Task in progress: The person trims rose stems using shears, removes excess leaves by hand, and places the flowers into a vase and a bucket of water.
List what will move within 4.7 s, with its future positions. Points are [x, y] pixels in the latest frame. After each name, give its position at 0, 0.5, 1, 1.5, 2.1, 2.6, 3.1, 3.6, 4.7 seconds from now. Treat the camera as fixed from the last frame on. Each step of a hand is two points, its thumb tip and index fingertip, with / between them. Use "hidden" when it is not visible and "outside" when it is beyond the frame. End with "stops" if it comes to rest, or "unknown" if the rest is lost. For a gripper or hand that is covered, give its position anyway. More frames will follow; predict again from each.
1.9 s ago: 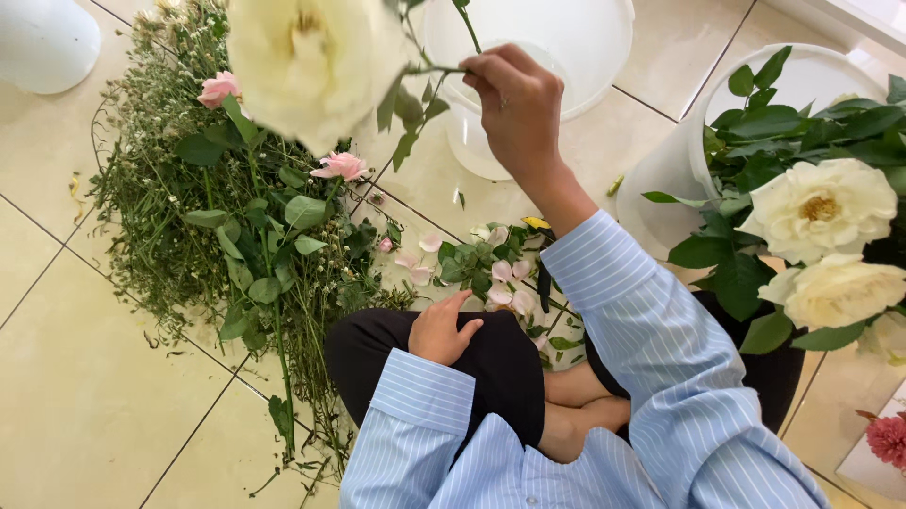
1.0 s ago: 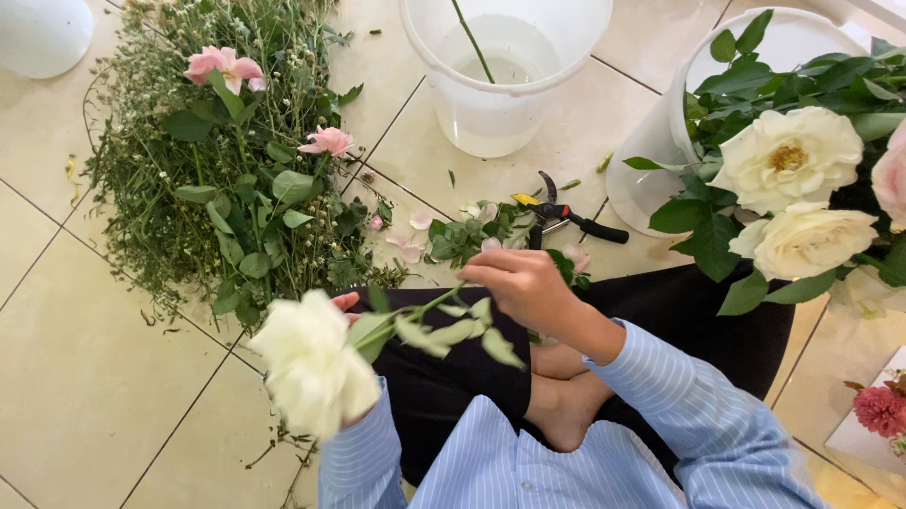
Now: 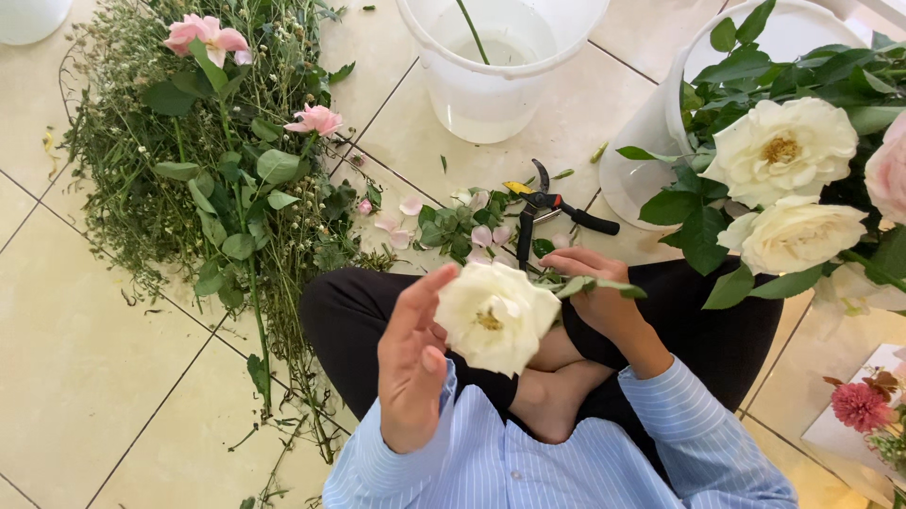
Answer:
white rose with leafy stem: [507, 314] [462, 243] [391, 258] [293, 251] [312, 252] [302, 265] [274, 279] [275, 294] [234, 263]
black pruning shears with yellow blade: [545, 204] [545, 204] [545, 204] [545, 204] [546, 197] [542, 232] [542, 228] [569, 233] [535, 289]
left hand: [433, 350]/[450, 270] [381, 265]/[378, 264] [484, 260]/[483, 251] [336, 245]/[340, 241] [346, 246]/[347, 242] [344, 258]/[346, 249] [405, 261]/[357, 240] [421, 258]/[346, 255] [423, 254]/[342, 225]
right hand: [558, 265]/[544, 263] [555, 239]/[529, 240] [486, 254]/[489, 254] [530, 238]/[576, 202] [532, 233]/[556, 228] [539, 296]/[514, 243] [537, 291]/[503, 225] [561, 309]/[533, 234] [541, 330]/[514, 287]

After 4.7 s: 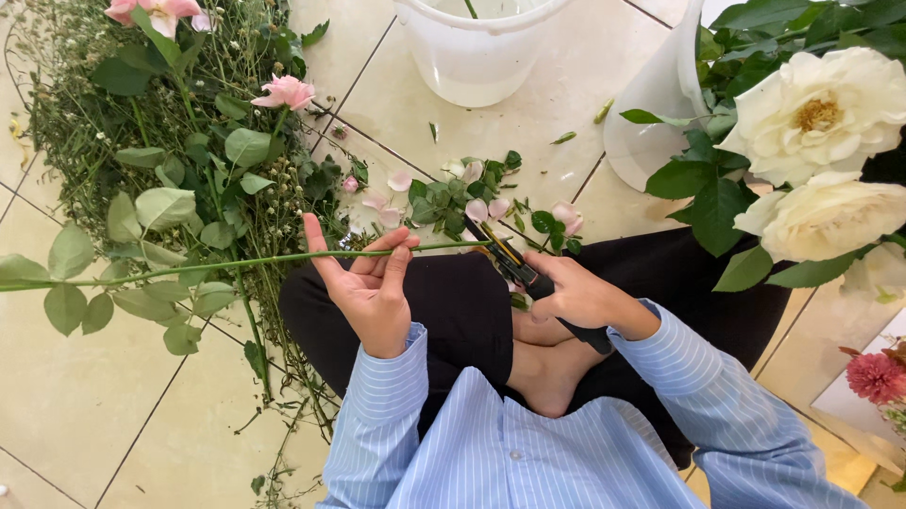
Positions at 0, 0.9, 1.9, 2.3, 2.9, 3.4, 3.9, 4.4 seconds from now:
white rose with leafy stem: [191, 269] [201, 253] [196, 276] [216, 271] [202, 285] [204, 264] [268, 246] [335, 175]
black pruning shears with yellow blade: [527, 276] [525, 280] [525, 286] [524, 280] [533, 195] [520, 189] [530, 192] [530, 192]
left hand: [402, 244]/[311, 218] [398, 240]/[308, 218] [411, 245]/[317, 224] [408, 244]/[315, 224] [352, 257]/[259, 239] [388, 238]/[294, 214] [480, 266]/[438, 223] [397, 271]/[299, 217]
right hand: [536, 315]/[508, 268] [541, 325]/[514, 302] [536, 319]/[504, 289] [529, 321]/[533, 305] [532, 233]/[551, 194] [494, 192]/[507, 158] [496, 265]/[488, 265] [537, 262]/[528, 256]

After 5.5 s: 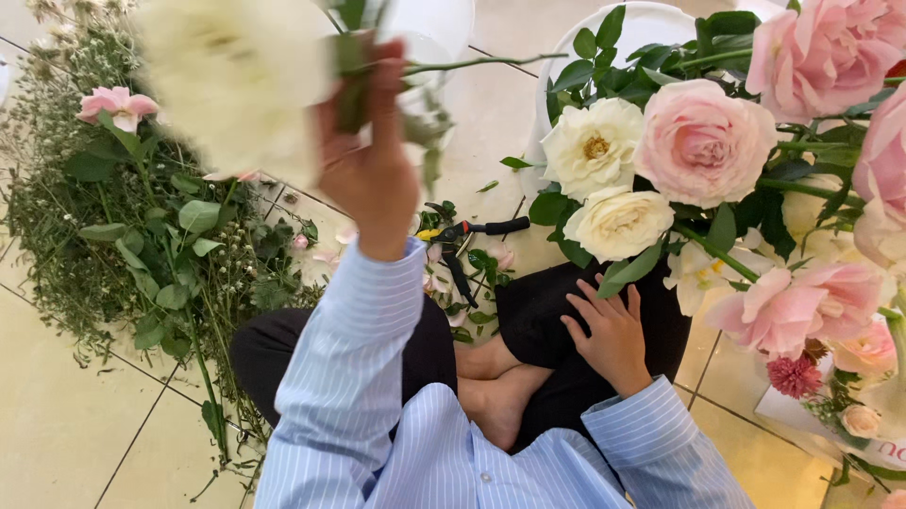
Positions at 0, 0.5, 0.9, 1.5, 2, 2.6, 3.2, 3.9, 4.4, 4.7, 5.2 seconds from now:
white rose with leafy stem: [314, 78] [591, 72] [509, 85] [520, 114] [512, 102] stops
pink rose with long leafy stem: [334, 86] [334, 86] [334, 86] [334, 86] [334, 86] [334, 86] [300, 12] [238, 8] [80, 183] outside [157, 305]
left hand: [390, 82]/[377, 71] [569, 112]/[559, 118] [537, 122]/[528, 125] [533, 147]/[538, 122] [529, 148]/[529, 120] [416, 280]/[417, 252] [395, 292]/[388, 268] [396, 288]/[387, 266] [392, 291]/[384, 269] [388, 286]/[378, 268] [253, 331]/[203, 289]
right hand: [565, 315]/[569, 298] [560, 304]/[567, 291] [561, 302]/[565, 289] [536, 317]/[544, 294] [514, 354]/[529, 308] [487, 280]/[484, 277] [340, 71]/[344, 45] [314, 35]/[321, 36] [239, 97]/[249, 109] [170, 145]/[179, 159] [330, 242]/[334, 238]

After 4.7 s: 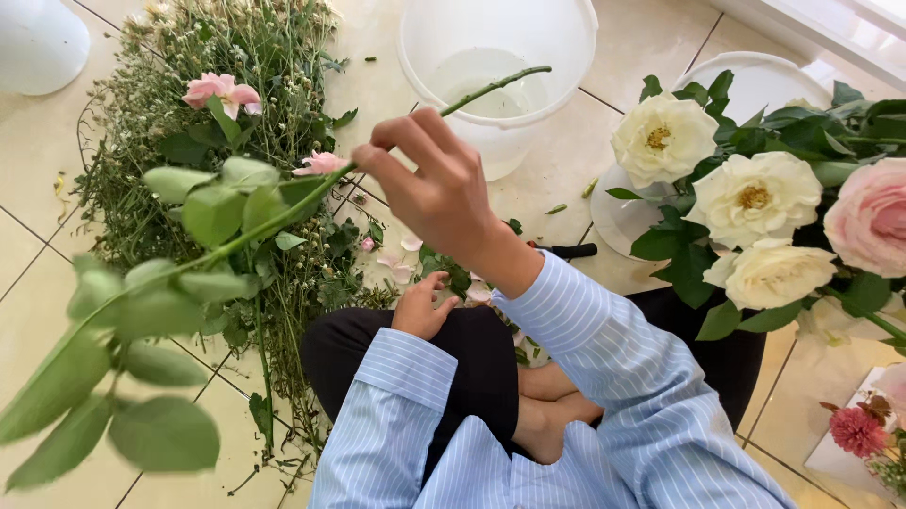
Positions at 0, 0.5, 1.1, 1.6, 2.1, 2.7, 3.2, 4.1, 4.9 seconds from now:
pink rose with long leafy stem: [234, 246] [312, 294] [377, 262] [374, 276] [376, 287] [359, 288] stops
left hand: [456, 298]/[447, 278] [358, 332]/[312, 284] [349, 263]/[296, 231] [352, 284]/[276, 278] [368, 277]/[280, 275] [384, 279]/[338, 275] [373, 281]/[357, 270] [364, 277]/[359, 273] [360, 280]/[364, 276]
right hand: [362, 147]/[362, 160] [443, 252]/[448, 248] [509, 247]/[503, 249] [504, 236]/[496, 230] [389, 330]/[390, 290] [366, 296]/[367, 262] [371, 289]/[376, 263] [366, 274]/[366, 249] [361, 289]/[364, 278]

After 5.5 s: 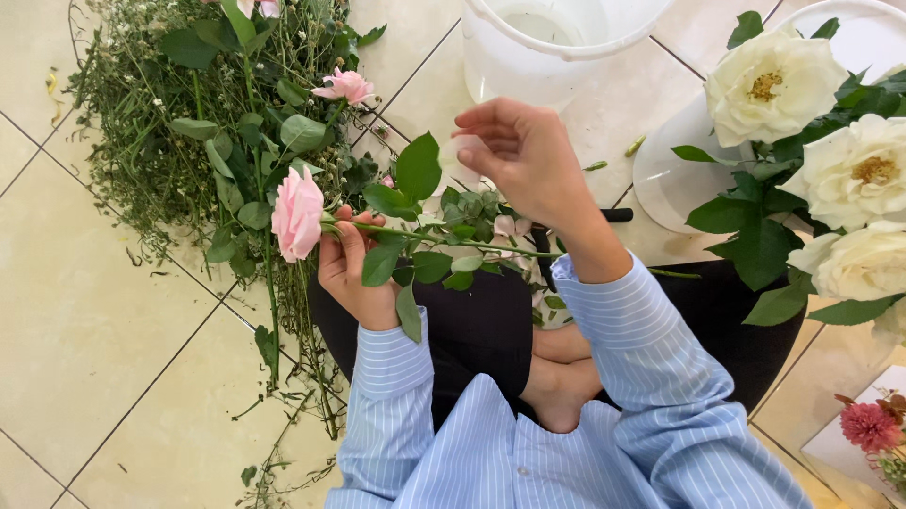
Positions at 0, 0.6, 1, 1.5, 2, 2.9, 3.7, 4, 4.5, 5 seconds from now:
pink rose with long leafy stem: [418, 238] [384, 233] [396, 254] [304, 251] [307, 332] [323, 302] [314, 312] [314, 306] [305, 311] [306, 311]
black pruning shears with yellow blade: [546, 226] [546, 226] [546, 226] [546, 226] [546, 226] [552, 211] [566, 242] [580, 247] [575, 245] [558, 253]
left hand: [343, 224]/[349, 208] [256, 242]/[262, 236] [249, 252]/[254, 248] [297, 337]/[300, 326] [426, 284]/[434, 278] [379, 269]/[395, 262] [375, 275]/[392, 268] [379, 276]/[396, 276] stops
right hand: [458, 154]/[457, 121] [538, 248]/[539, 218] [549, 232]/[528, 231] [538, 269]/[533, 270] [593, 225]/[602, 199] [531, 269]/[576, 210] [553, 274]/[566, 232] [637, 271]/[545, 258] [629, 273]/[550, 257] [590, 280]/[538, 263]

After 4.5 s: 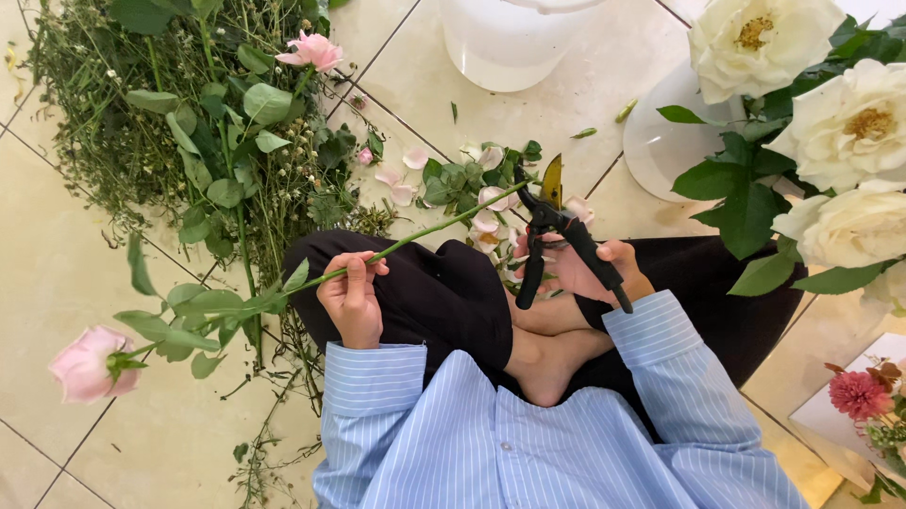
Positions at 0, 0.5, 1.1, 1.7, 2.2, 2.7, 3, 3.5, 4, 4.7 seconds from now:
pink rose with long leafy stem: [276, 296] [277, 296] [280, 284] [231, 295] [231, 290] [234, 284] [235, 283] [237, 290] [218, 296] [273, 270]
black pruning shears with yellow blade: [552, 222] [537, 231] [583, 227] [551, 261] [555, 277] [559, 284] [563, 291] [562, 254] [561, 172] [558, 182]
left hand: [355, 257]/[371, 258] [357, 255]/[373, 257] [316, 261]/[335, 265] [282, 277]/[304, 284] [297, 277]/[316, 285] [292, 276]/[312, 282] [293, 279]/[311, 287] [270, 285]/[292, 289] [256, 293]/[270, 288] [392, 247]/[402, 248]
right hand: [609, 250]/[528, 234] [570, 257]/[518, 240] [598, 280]/[548, 237] [548, 295]/[534, 259] [550, 301]/[530, 279] [561, 308]/[556, 292] [574, 311]/[565, 297] [553, 285]/[553, 259] [527, 205]/[584, 182] [461, 266]/[443, 230]

